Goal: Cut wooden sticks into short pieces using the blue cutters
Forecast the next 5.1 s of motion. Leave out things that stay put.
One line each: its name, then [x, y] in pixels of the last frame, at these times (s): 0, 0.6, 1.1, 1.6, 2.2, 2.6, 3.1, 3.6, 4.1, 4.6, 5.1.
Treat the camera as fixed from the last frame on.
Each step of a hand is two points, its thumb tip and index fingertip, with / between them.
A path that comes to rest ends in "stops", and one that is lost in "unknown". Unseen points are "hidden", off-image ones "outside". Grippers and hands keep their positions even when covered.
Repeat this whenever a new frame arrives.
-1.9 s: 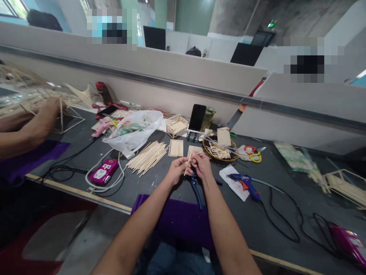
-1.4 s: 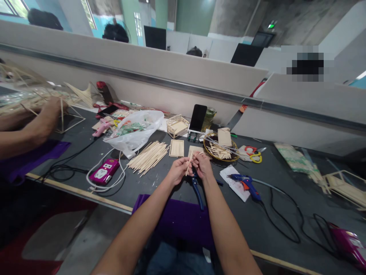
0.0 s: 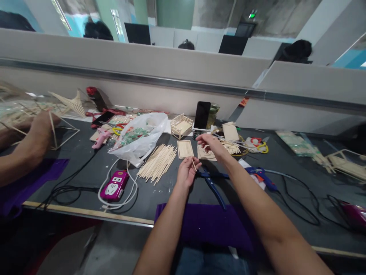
short wooden stick: [194, 164] [201, 159] [209, 158] [203, 156] [200, 164] [200, 164] [200, 164] [201, 162] [200, 154] [194, 156] [184, 159]
left hand: [194, 155]/[193, 158] [205, 159]/[202, 160] [207, 160]/[204, 160] [203, 159]/[201, 161] [200, 157]/[198, 158] [200, 157]/[198, 157] [199, 157]/[197, 156] [199, 157]/[196, 155] [203, 160]/[198, 160] [193, 164]/[194, 160] [181, 160]/[183, 160]
right hand: [200, 134]/[198, 140] [213, 154]/[212, 157] [213, 157]/[212, 156] [202, 170]/[197, 168] [204, 165]/[202, 168] [203, 167]/[202, 170] [202, 167]/[203, 169] [203, 168]/[202, 167] [210, 160]/[208, 164] [213, 159]/[207, 160] [213, 158]/[207, 156]

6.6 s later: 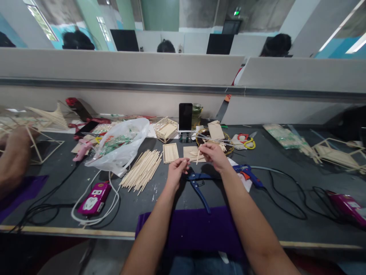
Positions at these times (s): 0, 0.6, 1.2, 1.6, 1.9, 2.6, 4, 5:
longer wooden stick: [198, 155] [200, 157] [196, 160] [196, 159] [196, 158] [191, 161] [192, 164] [198, 158]
left hand: [188, 160]/[189, 160] [192, 165]/[192, 165] [195, 164]/[192, 164] [195, 166]/[194, 166] [194, 164]/[195, 164] [190, 164]/[189, 162] [189, 165]/[191, 163] [192, 165]/[194, 166]
right hand: [199, 145]/[200, 150] [200, 155]/[202, 152] [192, 162]/[190, 161] [192, 162]/[191, 161] [195, 159]/[194, 161] [192, 167]/[190, 168] [193, 168]/[193, 170] [194, 163]/[196, 164]

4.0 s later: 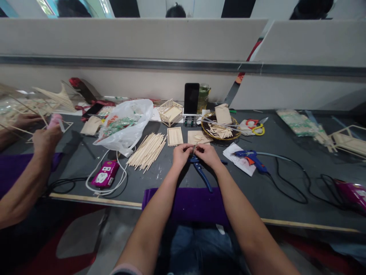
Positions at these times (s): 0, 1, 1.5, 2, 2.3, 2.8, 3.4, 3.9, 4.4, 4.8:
blue cutters: [199, 168] [199, 168] [199, 168] [199, 168] [199, 168] [199, 168] [199, 168] [197, 163] [196, 150] [195, 150]
longer wooden stick: [195, 147] [201, 141] [200, 141] [197, 145] [197, 144] [196, 146] [197, 144] [184, 139] [184, 139] [185, 144]
left hand: [192, 149]/[193, 146] [194, 147]/[196, 149] [194, 147]/[196, 149] [188, 144]/[189, 142] [190, 147]/[191, 144] [192, 150]/[194, 147] [196, 148]/[195, 150] [187, 143]/[186, 144] [186, 143]/[186, 145] [187, 146]/[189, 149]
right hand: [195, 151]/[196, 153] [196, 145]/[199, 147] [198, 143]/[198, 144] [197, 147]/[196, 150] [196, 149]/[195, 151] [196, 148]/[197, 151] [195, 148]/[195, 148] [202, 174]/[203, 156] [203, 159]/[200, 143] [201, 160]/[199, 145]

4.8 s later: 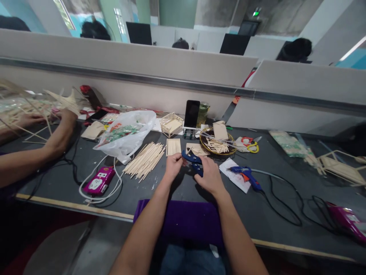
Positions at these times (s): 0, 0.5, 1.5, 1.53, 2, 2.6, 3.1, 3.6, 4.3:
blue cutters: [194, 162] [193, 161] [194, 161] [194, 161] [191, 161] [206, 153] [200, 157] [202, 158] [203, 159]
longer wooden stick: [184, 156] [185, 156] [186, 158] [187, 159] [185, 160] [194, 157] [194, 163] stops
left hand: [186, 158]/[187, 161] [184, 160]/[188, 164] [183, 161]/[190, 162] [183, 161]/[190, 162] [184, 159]/[186, 165] [194, 161]/[193, 161] [195, 167]/[196, 166] [192, 167]/[194, 167] [192, 169]/[193, 168]
right hand: [198, 172]/[198, 157] [198, 172]/[197, 156] [195, 170]/[194, 159] [195, 170]/[194, 159] [194, 169]/[191, 161] [198, 160]/[202, 154] [197, 164]/[197, 159] stops

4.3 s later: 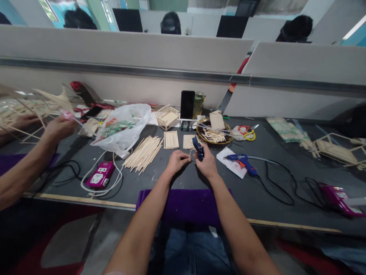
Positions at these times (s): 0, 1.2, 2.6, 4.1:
longer wooden stick: [190, 154] [184, 147] [194, 154] [185, 146]
left hand: [190, 159]/[191, 159] [183, 151]/[186, 150] [193, 162]/[189, 159] [185, 149]/[185, 149]

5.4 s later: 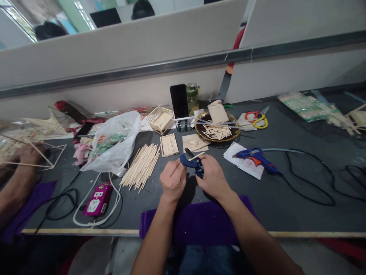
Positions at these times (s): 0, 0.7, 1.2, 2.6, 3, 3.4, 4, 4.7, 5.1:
blue cutters: [193, 163] [194, 162] [194, 161] [198, 179] stops
longer wooden stick: [195, 157] [193, 156] [184, 160] [158, 158] [160, 158] [171, 158] [181, 162] stops
left hand: [185, 166]/[189, 163] [184, 165]/[190, 162] [183, 163]/[187, 163] [164, 156]/[164, 155] [165, 155]/[164, 155] [174, 158]/[171, 157] [185, 164]/[183, 158] [185, 163]/[184, 160] [183, 161]/[184, 161]
right hand: [200, 171]/[194, 159] [198, 172]/[193, 161] [193, 169]/[193, 164] [183, 164]/[184, 159] [177, 143]/[176, 143] [171, 158]/[173, 157] [180, 161]/[182, 161] [181, 158]/[185, 158] [181, 157]/[183, 159]

